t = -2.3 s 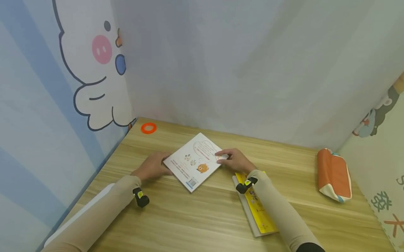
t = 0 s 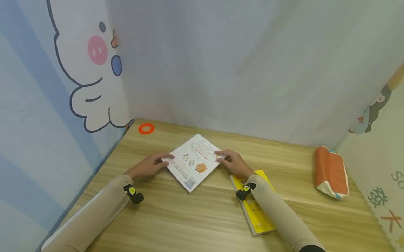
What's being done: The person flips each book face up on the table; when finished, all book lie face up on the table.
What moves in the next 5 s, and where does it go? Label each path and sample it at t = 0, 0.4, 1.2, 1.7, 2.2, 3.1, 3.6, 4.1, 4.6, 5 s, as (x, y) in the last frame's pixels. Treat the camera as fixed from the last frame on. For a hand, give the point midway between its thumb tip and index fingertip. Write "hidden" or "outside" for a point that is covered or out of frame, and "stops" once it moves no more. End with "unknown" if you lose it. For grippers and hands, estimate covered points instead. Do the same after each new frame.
white book with orange cartoon cat: (193, 162) (192, 163) (194, 160) (196, 160) (194, 159) (192, 155) (192, 147) (193, 144) (194, 148) (195, 151)
left hand: (171, 158) (171, 160) (170, 157) (169, 158) (168, 157) (164, 152) (164, 151) (166, 148) (163, 140) (165, 146)
right hand: (213, 154) (213, 154) (214, 152) (217, 152) (218, 154) (217, 149) (219, 147) (221, 148) (219, 145) (220, 144)

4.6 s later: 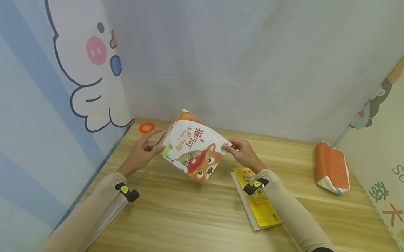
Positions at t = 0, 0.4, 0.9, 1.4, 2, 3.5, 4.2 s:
white book with orange cartoon cat: (194, 146) (195, 149) (195, 151) (196, 152) (196, 153) (194, 158) (193, 164)
left hand: (163, 138) (165, 144) (167, 147) (168, 146) (168, 147) (169, 153) (167, 158)
right hand: (219, 143) (219, 142) (220, 143) (220, 144) (219, 146) (215, 150) (212, 156)

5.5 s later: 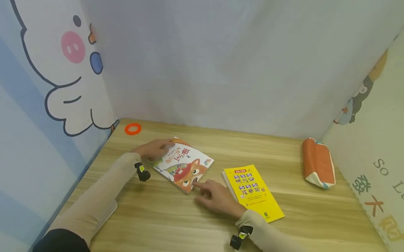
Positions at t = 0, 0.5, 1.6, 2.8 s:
white book with orange cartoon cat: (183, 165) (181, 167) (176, 172) (176, 174)
left hand: (172, 145) (166, 151) (153, 173) (148, 173)
right hand: (192, 187) (194, 187) (201, 174) (203, 166)

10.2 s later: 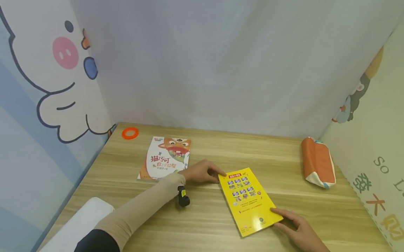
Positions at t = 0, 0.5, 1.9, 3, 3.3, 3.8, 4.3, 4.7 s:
yellow book: (249, 200) (250, 201) (254, 175) (250, 182) (248, 184) (242, 188) stops
left hand: (219, 176) (219, 174) (221, 151) (218, 163) (218, 164) (214, 167) (214, 179) (212, 189)
right hand: (264, 211) (267, 208) (274, 187) (269, 189) (267, 190) (258, 196) (264, 191) (261, 178)

